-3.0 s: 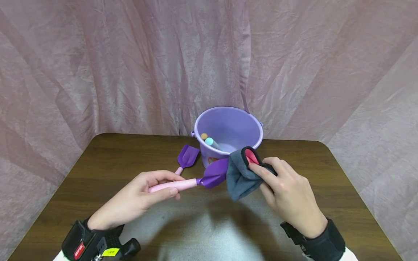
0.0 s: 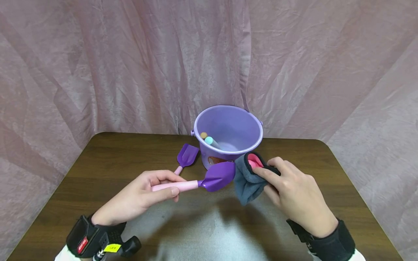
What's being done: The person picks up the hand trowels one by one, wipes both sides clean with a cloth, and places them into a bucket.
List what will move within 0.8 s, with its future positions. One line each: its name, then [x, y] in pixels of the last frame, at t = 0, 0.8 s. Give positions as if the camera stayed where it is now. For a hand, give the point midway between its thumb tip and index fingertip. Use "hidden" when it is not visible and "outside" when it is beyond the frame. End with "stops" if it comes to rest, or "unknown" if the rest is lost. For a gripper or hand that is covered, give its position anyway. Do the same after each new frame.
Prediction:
gray and pink cloth: [250, 178] [242, 182]
pointed purple trowel with pink handle: [196, 184] [203, 189]
left hand: [180, 187] [192, 194]

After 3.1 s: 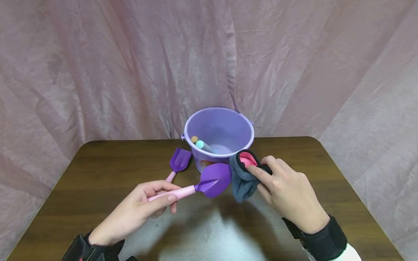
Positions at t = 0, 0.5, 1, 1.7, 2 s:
gray and pink cloth: [246, 175] [242, 177] [231, 189] [221, 202] [225, 199]
pointed purple trowel with pink handle: [193, 189] [192, 187] [194, 186] [200, 191] [200, 194]
left hand: [178, 195] [176, 193] [178, 194] [188, 198] [187, 202]
right hand: [251, 171] [248, 173] [239, 186] [227, 195] [233, 191]

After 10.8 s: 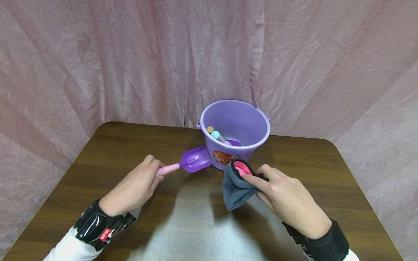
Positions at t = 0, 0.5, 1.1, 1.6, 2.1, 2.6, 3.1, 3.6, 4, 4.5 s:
gray and pink cloth: hidden [237, 183] [242, 168] [239, 173] [241, 166] [243, 165] [242, 164] [244, 163] [255, 157] [272, 151]
square purple trowel with pink handle: hidden [194, 179] [208, 177] [218, 180] [218, 178] [219, 176] [217, 175] [223, 174] [233, 172] [230, 168]

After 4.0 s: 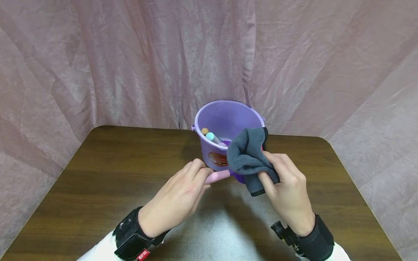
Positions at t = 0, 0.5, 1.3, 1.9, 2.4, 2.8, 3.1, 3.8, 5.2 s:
gray and pink cloth: [250, 158] [267, 151] [244, 161] [239, 166] [240, 168] [240, 169] [241, 167] [253, 162] [240, 173]
square purple trowel with pink handle: [229, 173] [226, 170] [220, 175] [221, 176] [223, 175] [219, 175] [219, 173] [221, 169] [218, 174]
right hand: [259, 159] [273, 152] [257, 166] [245, 172] [242, 172] [241, 174] [248, 170] [264, 164] [248, 177]

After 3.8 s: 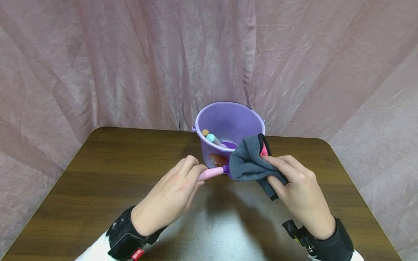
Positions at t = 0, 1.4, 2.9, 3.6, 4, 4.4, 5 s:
gray and pink cloth: [253, 163] [240, 174] [235, 174] [247, 171] [249, 174] [242, 175] [234, 175]
square purple trowel with pink handle: [222, 170] [219, 175] [214, 170] [216, 167] [219, 173] [222, 177] [213, 181]
left hand: [204, 176] [207, 180] [201, 175] [198, 174] [201, 177] [205, 181] [209, 184]
right hand: [265, 165] [249, 178] [246, 176] [262, 170] [263, 169] [254, 172] [245, 173]

